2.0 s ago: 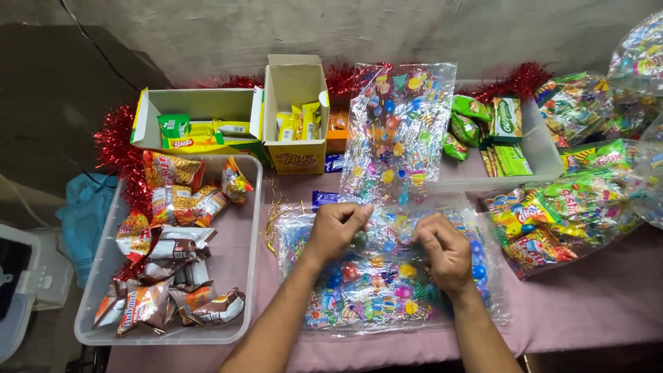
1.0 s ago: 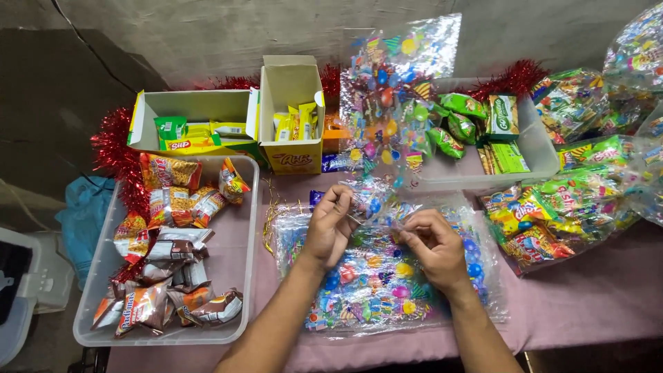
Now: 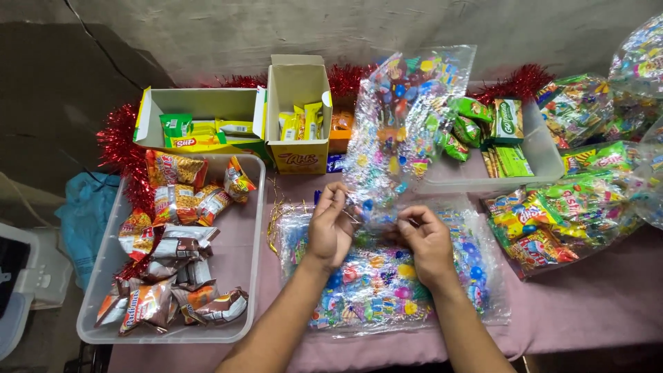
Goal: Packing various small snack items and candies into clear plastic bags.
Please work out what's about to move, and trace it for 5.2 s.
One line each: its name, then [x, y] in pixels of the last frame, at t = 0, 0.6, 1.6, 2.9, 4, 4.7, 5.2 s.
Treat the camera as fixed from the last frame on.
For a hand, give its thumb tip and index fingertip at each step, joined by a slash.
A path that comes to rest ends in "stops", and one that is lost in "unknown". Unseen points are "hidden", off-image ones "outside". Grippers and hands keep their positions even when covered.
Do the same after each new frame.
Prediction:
clear plastic bag with colorful balloon print: [394, 138] [403, 152] [406, 169] [413, 169] [408, 150] [412, 146] [405, 155]
left hand: [338, 193]/[341, 191] [342, 191]/[348, 191] [360, 194]/[365, 205] [367, 207]/[374, 197] [376, 228]/[385, 193] [356, 220]/[361, 192] [351, 208]/[352, 208]
right hand: [402, 222]/[402, 215] [412, 228]/[410, 217] [439, 208]/[432, 215] [450, 215]/[445, 223] [408, 227]/[450, 195] [444, 215]/[465, 222] [439, 226]/[455, 226]

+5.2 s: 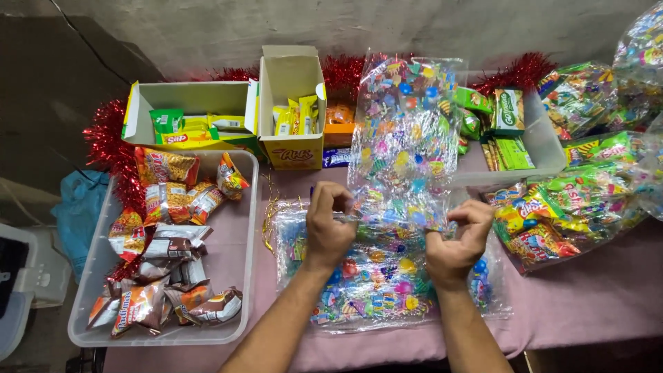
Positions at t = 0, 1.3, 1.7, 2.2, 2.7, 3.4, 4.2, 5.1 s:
left hand: [348, 203]/[350, 203] [334, 204]/[335, 202] [335, 191]/[328, 198] [353, 201]/[344, 199] [355, 197]/[353, 192] [338, 204]/[332, 181] [347, 196]/[353, 189] [337, 192]/[333, 197]
right hand: [439, 220]/[456, 219] [440, 224]/[450, 217] [428, 214]/[446, 214] [422, 218]/[442, 211] [443, 212]/[436, 210] [438, 209]/[450, 214] [441, 218]/[430, 200] [431, 219]/[447, 217]

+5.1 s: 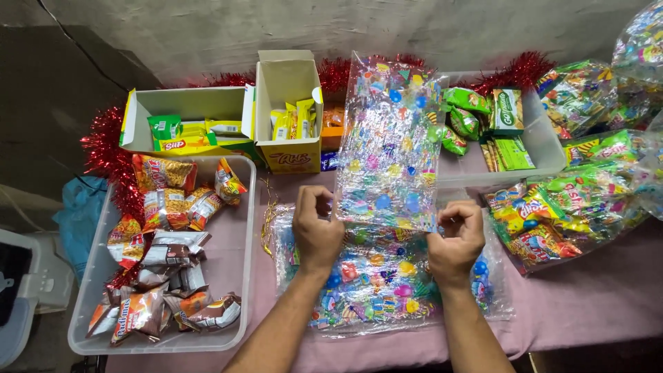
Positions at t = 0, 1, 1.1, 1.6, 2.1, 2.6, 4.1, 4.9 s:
left hand: [336, 195]/[331, 200] [352, 211]/[352, 191] [348, 209]/[350, 191] [337, 203]/[331, 193] [346, 202]/[348, 198] [355, 210]/[354, 185] [332, 204]/[331, 196] [345, 202]/[350, 192]
right hand: [430, 221]/[447, 218] [418, 210]/[449, 199] [439, 212]/[447, 203] [431, 209]/[446, 215] [434, 208]/[432, 216] [426, 213]/[440, 187] [432, 219]/[430, 200] [436, 210]/[422, 203]

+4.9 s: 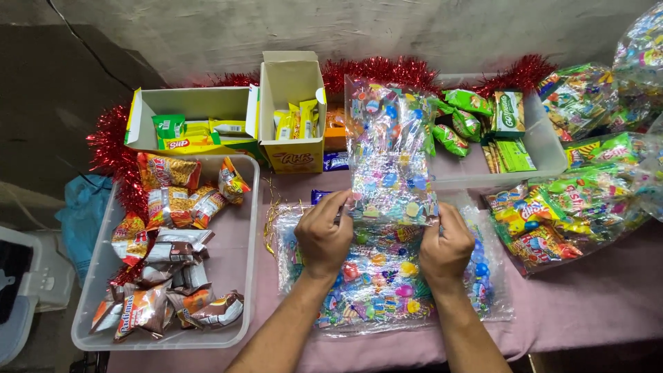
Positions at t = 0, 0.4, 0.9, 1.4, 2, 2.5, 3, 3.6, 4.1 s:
left hand: [346, 203]/[352, 192] [353, 213]/[353, 204] [336, 213]/[344, 205] [347, 206]/[358, 196] [342, 201]/[345, 194] [356, 204]/[360, 199] [342, 206]/[345, 196] [336, 219]/[344, 199] [344, 212]/[359, 201]
right hand: [437, 211]/[423, 204] [419, 210]/[433, 208] [422, 209]/[436, 206] [433, 205]/[424, 205] [433, 207]/[439, 208] [444, 207]/[432, 205] [442, 227]/[448, 201] [436, 232]/[445, 215] [439, 212]/[433, 213]

